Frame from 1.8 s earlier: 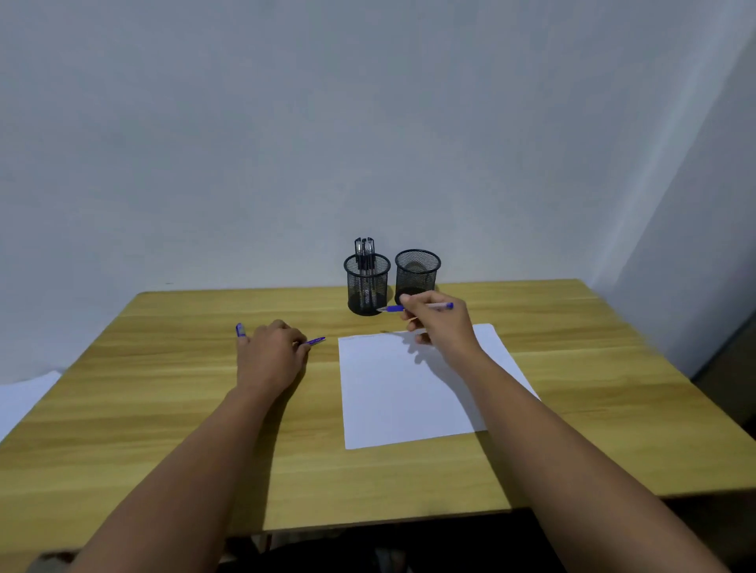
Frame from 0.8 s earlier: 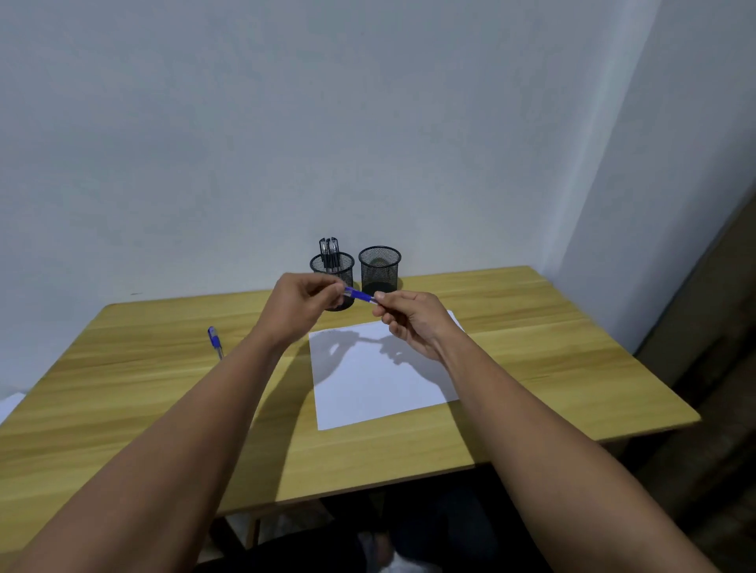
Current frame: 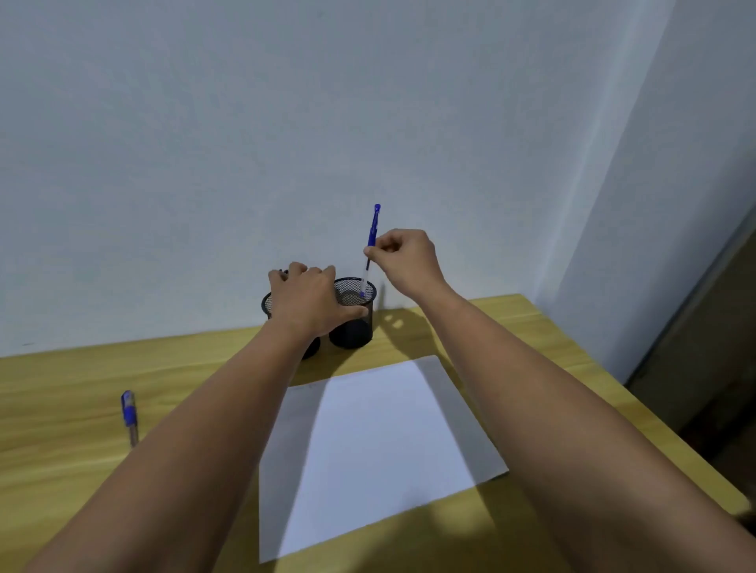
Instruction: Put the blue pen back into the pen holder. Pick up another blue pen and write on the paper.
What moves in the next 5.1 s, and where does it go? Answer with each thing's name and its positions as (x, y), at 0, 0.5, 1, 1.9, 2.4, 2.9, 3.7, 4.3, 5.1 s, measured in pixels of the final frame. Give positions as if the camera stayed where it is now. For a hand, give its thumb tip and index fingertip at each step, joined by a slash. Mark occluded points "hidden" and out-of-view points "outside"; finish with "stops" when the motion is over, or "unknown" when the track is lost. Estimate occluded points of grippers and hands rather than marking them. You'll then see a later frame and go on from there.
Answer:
blue pen: (370, 250) (354, 294) (352, 303) stops
blue pen: (131, 423) (131, 423) (131, 423) (155, 420) (181, 437) (185, 410) (323, 314) (442, 328) (430, 346)
blue pen cap: (376, 215) (351, 265) (347, 273) stops
blue pen cap: (128, 402) (128, 402) (128, 402) (125, 408) (137, 447) (135, 434) (285, 349) (185, 414) (176, 418)
left hand: (368, 309)/(328, 293) (375, 310)/(333, 304) (363, 307)/(320, 291) (122, 411)/(137, 404) (131, 443)/(152, 437) (137, 434)/(143, 433) (287, 341)/(275, 388) (191, 419)/(183, 407) (282, 439)/(272, 403)
right hand: (368, 251)/(373, 255) (359, 285)/(360, 288) (365, 256)/(361, 259) (161, 428)/(169, 429) (185, 459)/(209, 418) (227, 400)/(224, 403) (329, 291)/(314, 311) (434, 319)/(423, 325) (399, 336)/(415, 364)

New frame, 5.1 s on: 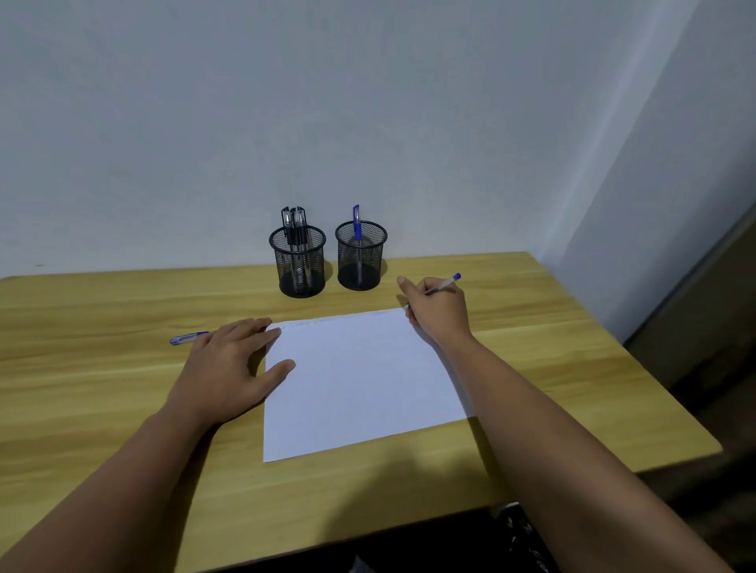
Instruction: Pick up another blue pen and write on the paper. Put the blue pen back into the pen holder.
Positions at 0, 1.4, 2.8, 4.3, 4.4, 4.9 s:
blue pen: (433, 291) (435, 294) (436, 293) (372, 275) (364, 279) (307, 311)
blue pen cap: (188, 338) (188, 338) (188, 338) hidden (190, 338) (227, 327)
left hand: (287, 364)/(278, 333) (288, 364)/(276, 334) (286, 363)/(276, 333) (206, 330)/(200, 309) (190, 343)/(188, 328) (229, 333)/(237, 328)
right hand: (404, 280)/(418, 307) (406, 292)/(419, 314) (410, 297)/(414, 315) (355, 266)/(348, 273) (342, 272)/(345, 279) (306, 307)/(305, 312)

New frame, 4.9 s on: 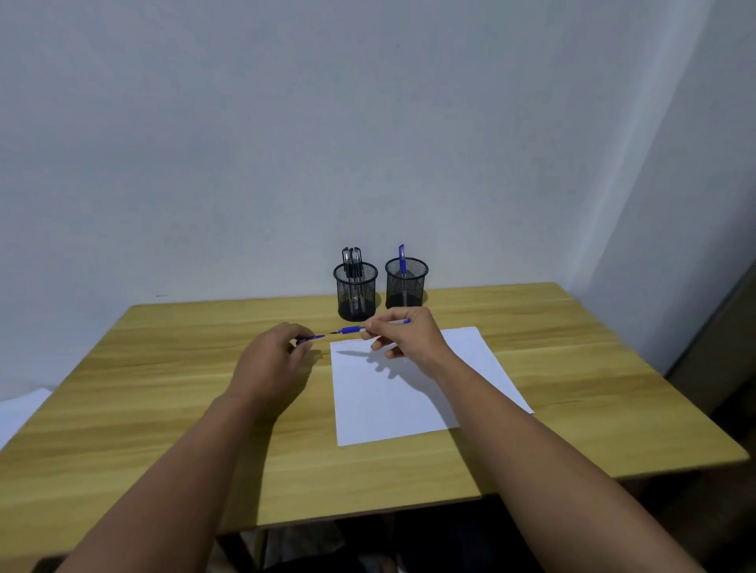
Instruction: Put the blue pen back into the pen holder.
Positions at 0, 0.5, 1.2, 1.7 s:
blue pen: (370, 327) (381, 323) (435, 245) (417, 249)
blue pen cap: (311, 338) (340, 325) (411, 226) (423, 224)
left hand: (309, 345)/(314, 341) (341, 330)/(347, 326) (390, 244)/(389, 231) (422, 285)/(390, 268)
right hand: (369, 324)/(368, 328) (381, 319)/(379, 324) (438, 251)/(436, 253) (413, 252)/(418, 253)

